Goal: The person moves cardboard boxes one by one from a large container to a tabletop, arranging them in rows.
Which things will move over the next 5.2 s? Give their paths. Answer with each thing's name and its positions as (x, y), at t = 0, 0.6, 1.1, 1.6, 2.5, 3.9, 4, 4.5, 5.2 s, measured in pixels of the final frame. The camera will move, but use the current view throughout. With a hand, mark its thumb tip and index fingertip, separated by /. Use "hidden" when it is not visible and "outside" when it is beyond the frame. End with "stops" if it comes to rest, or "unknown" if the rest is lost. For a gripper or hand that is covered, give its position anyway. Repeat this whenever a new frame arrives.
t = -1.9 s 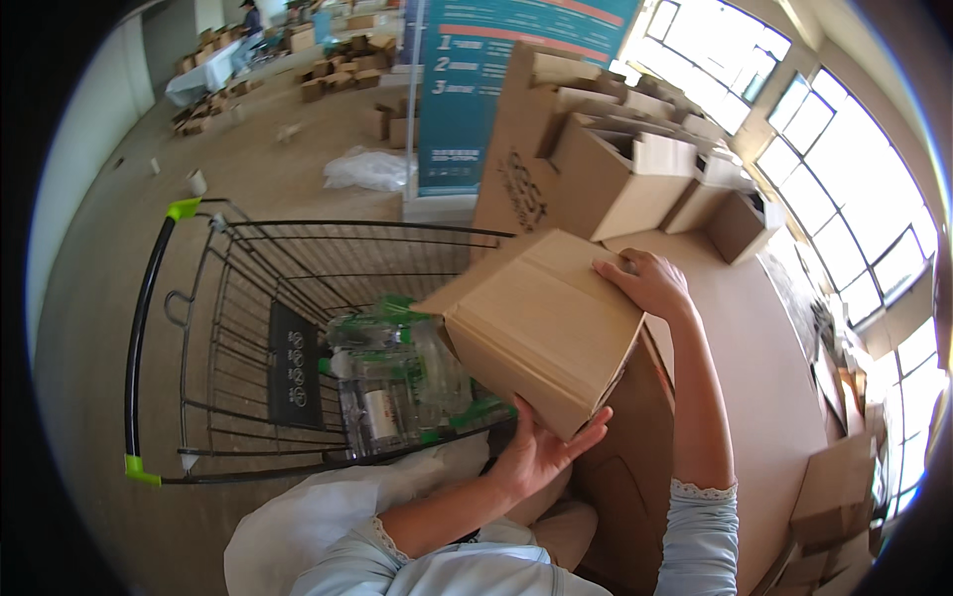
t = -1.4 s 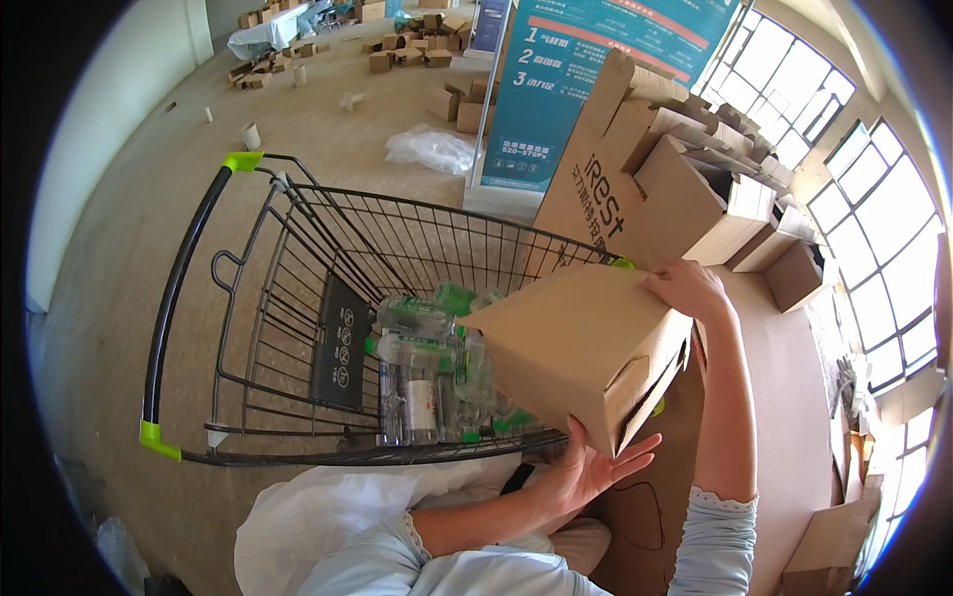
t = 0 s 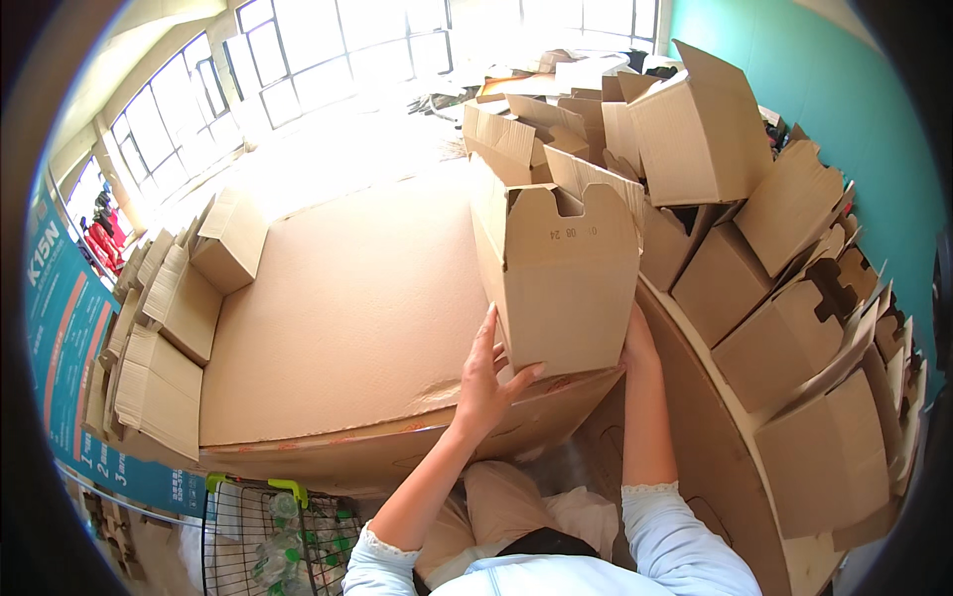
brown cardboard box: (563, 268) (611, 232) (589, 223) stops
brown cardboard box: (231, 238) (231, 238) (231, 238) (231, 238) (235, 245) (286, 338) (292, 337) (301, 345) (242, 524)
left hand: (537, 367)/(492, 308) (593, 316)/(564, 268) (513, 305)/(500, 290) (241, 253)/(243, 258) (221, 244)/(227, 255) (299, 436)/(227, 412) (301, 437)/(230, 403) (306, 452)/(224, 419) (282, 577)/(280, 556)
right hand: (609, 281)/(592, 276) (673, 298)/(668, 290) (650, 329)/(648, 313) (433, 416)/(414, 382) (419, 419)/(405, 382) (322, 287)/(317, 292) (325, 285)/(319, 291) (343, 290)/(331, 297) (203, 462)/(218, 453)

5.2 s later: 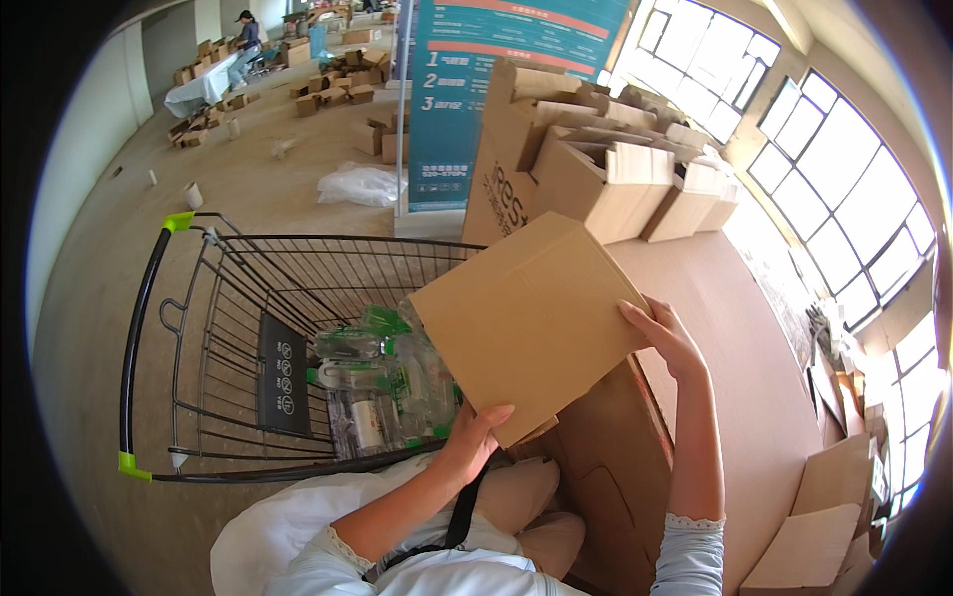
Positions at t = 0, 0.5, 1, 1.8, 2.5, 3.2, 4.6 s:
brown cardboard box: (529, 325) (486, 341) (505, 324) (673, 343) (728, 424) (751, 492) (795, 519)
left hand: (505, 404)/(507, 380) (457, 396)/(515, 391) (495, 398)/(530, 386) (641, 463)/(588, 374) (688, 523)/(684, 425) (670, 571)/(724, 491) (739, 522)/(752, 498)
right hand: (630, 300)/(617, 301) (527, 242)/(549, 251) (603, 232)/(611, 251) (762, 395)/(754, 381) (757, 497)/(754, 485) (753, 545)/(753, 538) (711, 584)/(721, 572)

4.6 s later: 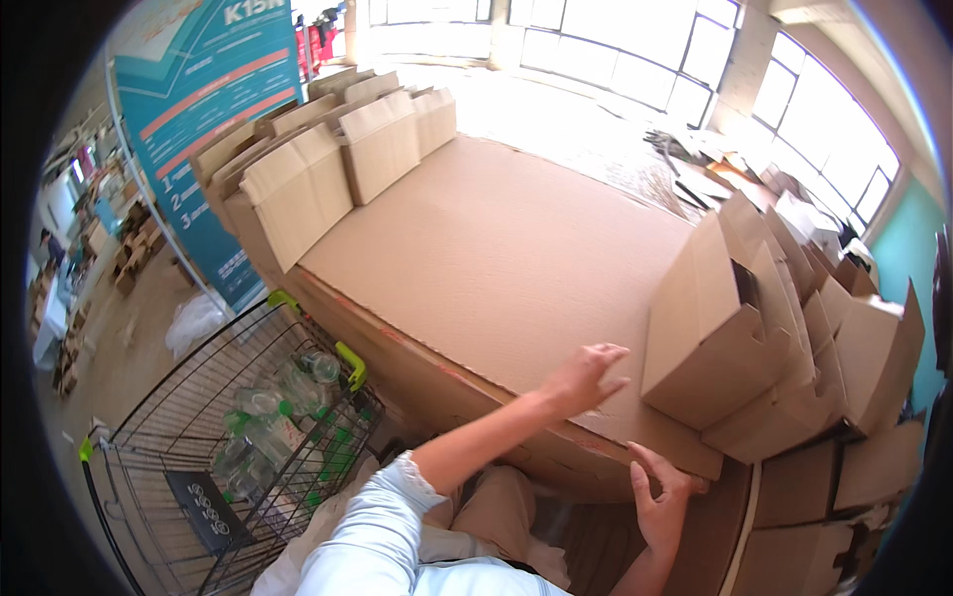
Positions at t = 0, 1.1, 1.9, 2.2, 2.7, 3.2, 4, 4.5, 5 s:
brown cardboard box: (290, 194) (292, 213) (306, 228) (358, 246) (441, 305) (450, 306) (320, 329) (254, 420) (231, 394)
left hand: (625, 380)/(624, 347) (241, 239)/(259, 245) (253, 256)/(275, 258) (303, 274)/(319, 276) (364, 324)/(374, 309) (435, 425)/(354, 318) (333, 428)/(320, 385) (268, 467)/(311, 424) (261, 446)/(281, 408)
right hand: (633, 468)/(637, 449) (350, 195)/(360, 190) (381, 200)/(380, 216) (438, 216)/(426, 227) (548, 301)/(523, 308) (544, 283)/(533, 275) (404, 268)/(415, 283) (269, 332)/(299, 327) (251, 280)/(273, 280)

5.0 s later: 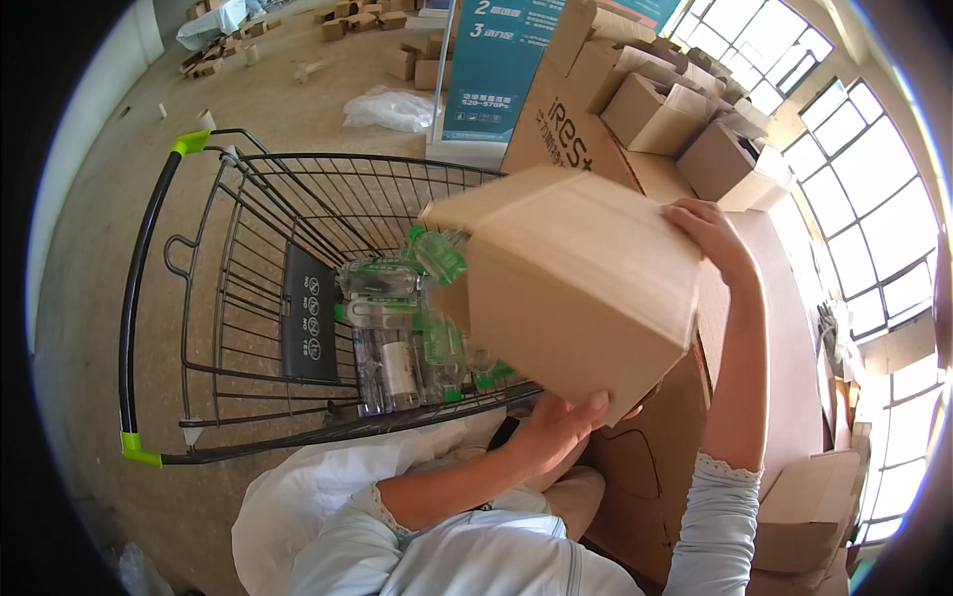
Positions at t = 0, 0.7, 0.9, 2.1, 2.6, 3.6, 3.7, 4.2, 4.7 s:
brown cardboard box: (566, 291) (764, 366) (775, 412) hidden hidden hidden hidden hidden hidden
brown cardboard box: (733, 164) (733, 164) (733, 164) (733, 164) (733, 164) (733, 164) (731, 166) (721, 171) (734, 225)
left hand: (599, 395)/(617, 358) (722, 440)/(727, 380) (725, 483)/(745, 433) unknown
right hand: (666, 209)/(664, 221) (777, 441)/(779, 431) (774, 472)/(778, 460) unknown

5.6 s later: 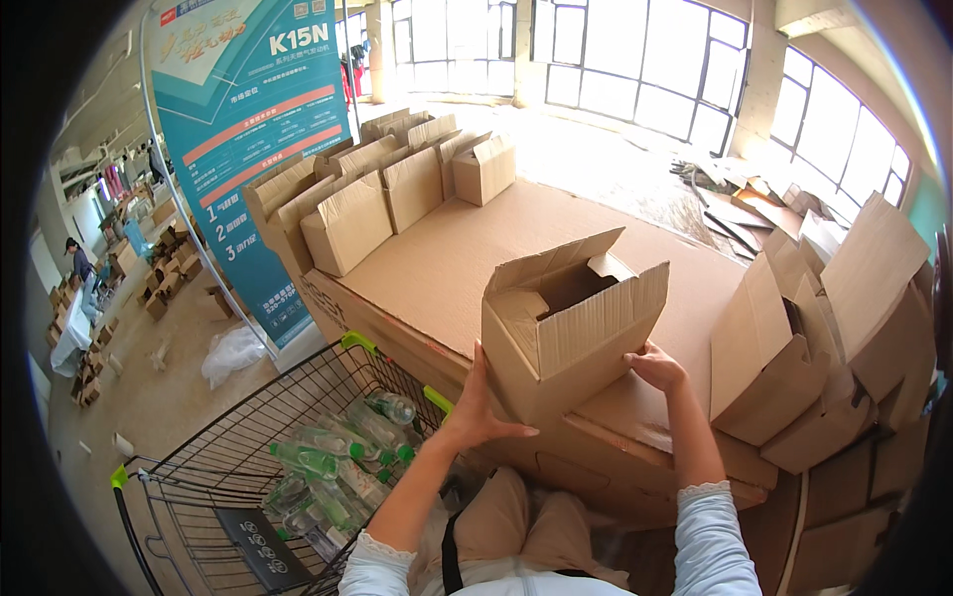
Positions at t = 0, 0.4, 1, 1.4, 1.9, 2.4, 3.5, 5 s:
brown cardboard box: (570, 331) (572, 354) (471, 367) (317, 455) (285, 462) (412, 343) (752, 168) (834, 255)
left hand: (532, 433)/(473, 342) (545, 463)/(472, 376) (478, 499)/(380, 437) (360, 513)/(373, 485) (314, 526)/(352, 480) (450, 491)/(426, 445) (807, 266)/(740, 165) (800, 335)/(783, 265)
right hand: (622, 356)/(618, 338) (628, 377)/(618, 346) (553, 352)/(545, 324) (317, 384)/(331, 346) (244, 379)/(254, 350) (541, 287)/(540, 275) (736, 402)/(775, 353) (739, 416)/(774, 359)

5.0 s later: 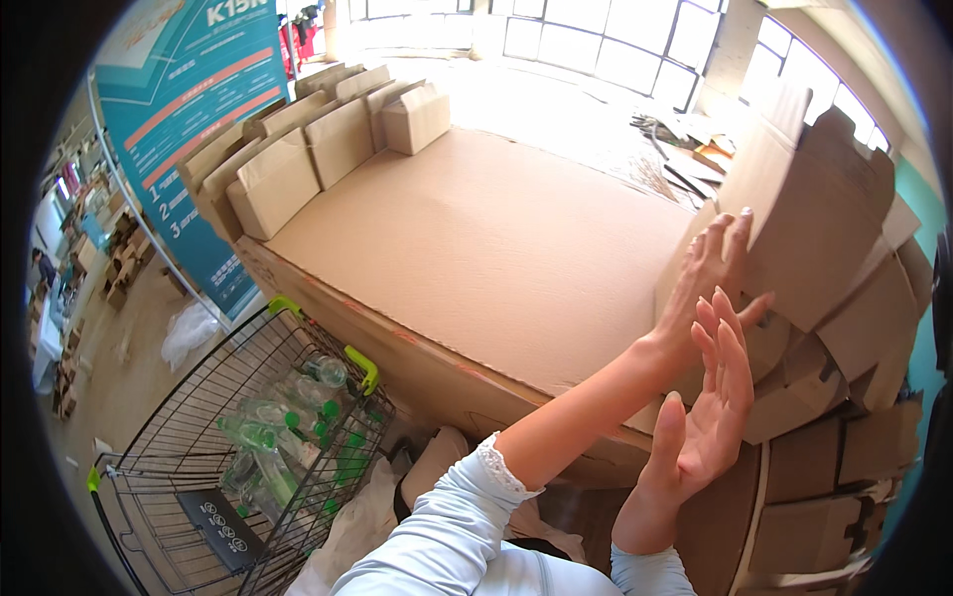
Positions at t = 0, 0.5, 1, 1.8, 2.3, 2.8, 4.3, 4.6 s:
brown cardboard box: (804, 209) (784, 208) stops
brown cardboard box: (415, 119) (415, 119) (415, 119) (419, 116) (408, 147) (403, 223) (263, 349) (246, 412)
left hand: (761, 294)/(739, 209) (579, 231)/(568, 189) (395, 167)/(393, 173) (402, 115)/(398, 126) (388, 152)/(381, 165) (363, 240)/(357, 260) (283, 427)/(282, 401) (253, 455)/(281, 432)
right hand: (670, 394)/(720, 324) (540, 289)/(564, 222) (487, 368)/(490, 327) (492, 374)/(488, 339) (490, 373)/(486, 338) (488, 325)/(497, 287) (310, 306)/(322, 276) (225, 344)/(241, 337)

